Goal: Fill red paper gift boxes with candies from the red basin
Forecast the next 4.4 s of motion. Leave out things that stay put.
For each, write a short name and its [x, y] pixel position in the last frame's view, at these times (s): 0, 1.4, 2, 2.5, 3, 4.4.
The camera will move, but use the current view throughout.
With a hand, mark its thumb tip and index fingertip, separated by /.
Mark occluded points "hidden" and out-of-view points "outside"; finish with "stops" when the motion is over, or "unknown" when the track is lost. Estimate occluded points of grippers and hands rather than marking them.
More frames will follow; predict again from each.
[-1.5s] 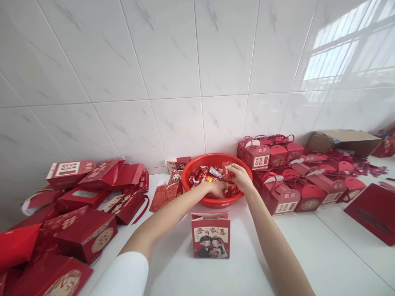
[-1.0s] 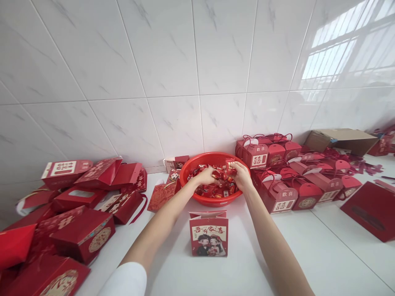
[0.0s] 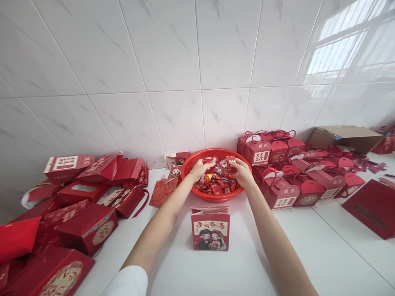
handful of wrapped candies: [230, 164] [231, 159] [224, 170] [214, 177] [209, 187] [212, 200]
left hand: [219, 163]/[216, 160] [223, 166]/[221, 169] [205, 202]/[204, 204] [208, 204]/[208, 204] [207, 217]/[210, 204] [207, 220]/[211, 205]
right hand: [227, 161]/[229, 161] [230, 156]/[232, 157] [225, 166]/[225, 162] [213, 177]/[212, 175] [206, 186]/[211, 185] [206, 207]/[214, 206]

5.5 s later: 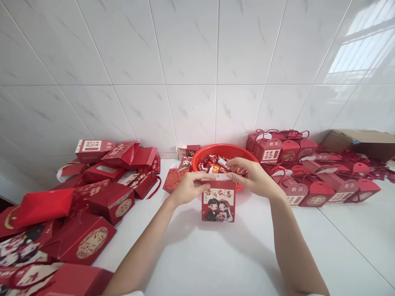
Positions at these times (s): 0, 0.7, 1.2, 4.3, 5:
red gift box with cord handles: [73, 281] [73, 281] [73, 281] outside [142, 238]
flat gift bag with cartoon couple: [22, 280] [22, 280] [22, 280] outside outside
left hand: [213, 186]/[216, 179] [206, 177]/[209, 177] [208, 177]/[210, 173] unknown
right hand: [227, 173]/[225, 169] [222, 169]/[222, 173] [224, 170]/[224, 174] outside [170, 234]/[167, 230]

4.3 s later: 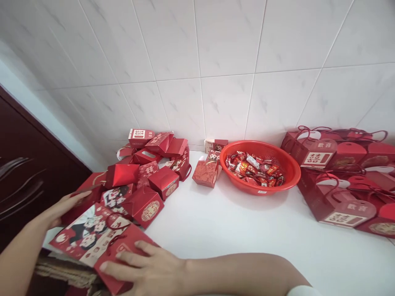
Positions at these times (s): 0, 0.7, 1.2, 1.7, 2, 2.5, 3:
red gift box with cord handles: [127, 257] [176, 216] [182, 216] [219, 210] [223, 216] [237, 216] [240, 211]
flat gift bag with cartoon couple: [86, 234] [131, 253] stops
right hand: outside [197, 219]/[195, 215] [203, 222]/[202, 217] [234, 213]/[234, 218] [243, 215]/[258, 224] [253, 204]/[259, 215] [267, 202]/[263, 211]

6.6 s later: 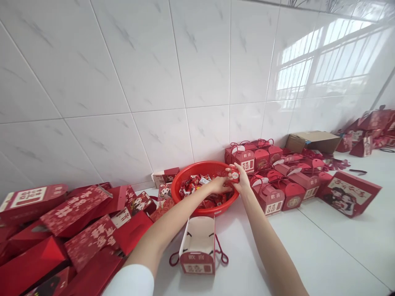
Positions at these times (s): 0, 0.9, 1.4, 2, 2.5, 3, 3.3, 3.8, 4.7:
handful of wrapped candies: [233, 174] [220, 175] [228, 175] [232, 176] [229, 176] [230, 176] [222, 175] stops
left hand: [230, 190]/[231, 188] [213, 170]/[213, 170] [212, 184]/[213, 181] [209, 192]/[211, 193] [215, 204]/[218, 197] [217, 178]/[215, 180] [216, 176]/[214, 176] [217, 185]/[220, 181] [213, 178]/[216, 182]
right hand: [232, 160]/[232, 165] [215, 179]/[216, 174] [227, 170]/[225, 164] [230, 165]/[232, 168] [226, 169]/[229, 167] [228, 168]/[228, 171] [221, 170]/[221, 170] [219, 171]/[220, 171] [220, 167]/[221, 173]

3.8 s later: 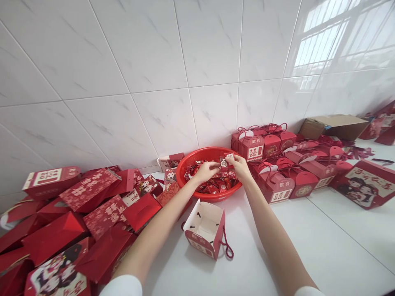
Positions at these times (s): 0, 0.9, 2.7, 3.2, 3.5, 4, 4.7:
red gift box with cord handles: [205, 230] [205, 230] [206, 234] [205, 238] [204, 236] [213, 238] [219, 241]
handful of wrapped candies: [226, 162] [226, 162] [201, 202] [200, 233] [200, 234] hidden hidden
left hand: [221, 172]/[224, 168] [217, 164]/[220, 169] [196, 218]/[194, 217] [183, 222]/[182, 227] [184, 219]/[192, 216] [208, 241]/[210, 216] [222, 245]/[216, 229]
right hand: [224, 157]/[225, 158] [225, 153]/[226, 159] [196, 195]/[201, 191] [195, 216]/[202, 218] [206, 216]/[198, 215] [218, 226]/[209, 216] [213, 221]/[202, 212]

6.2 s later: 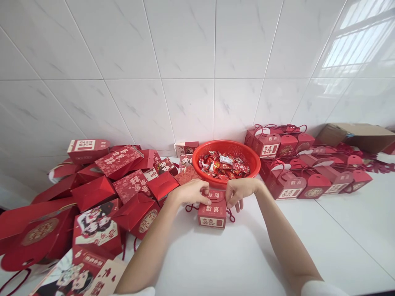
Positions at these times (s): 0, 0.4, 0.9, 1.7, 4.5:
red gift box with cord handles: [212, 210] [212, 209] [211, 208] [210, 208] [369, 196]
left hand: [210, 204]/[204, 197] [209, 204]/[203, 196] [207, 203]/[201, 195] [207, 202]/[202, 196] [165, 175]/[163, 168]
right hand: [229, 215]/[231, 212] [231, 217]/[230, 216] [230, 216]/[228, 214] [224, 196]/[225, 192] [362, 157]/[361, 160]

